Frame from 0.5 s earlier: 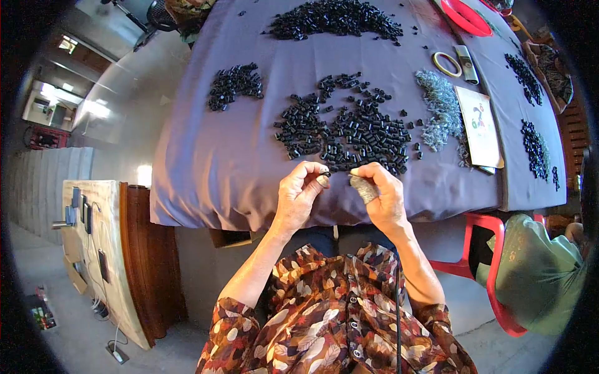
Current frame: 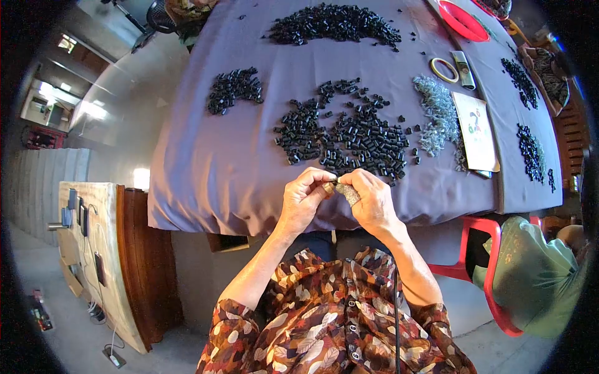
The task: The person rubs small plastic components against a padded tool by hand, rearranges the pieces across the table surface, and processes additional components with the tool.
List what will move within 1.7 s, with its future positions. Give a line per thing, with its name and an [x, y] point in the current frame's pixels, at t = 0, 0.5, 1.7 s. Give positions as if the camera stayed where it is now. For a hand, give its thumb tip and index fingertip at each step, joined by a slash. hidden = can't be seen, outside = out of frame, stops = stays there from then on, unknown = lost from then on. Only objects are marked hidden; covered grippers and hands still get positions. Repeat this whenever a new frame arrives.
small black plastic cap: [335, 180] [350, 184] [352, 174]
left hand: [330, 186]/[333, 179] [347, 185]/[348, 180] [348, 174]/[350, 170]
right hand: [346, 188]/[345, 181] [353, 190]/[361, 188] [428, 153]/[427, 149]

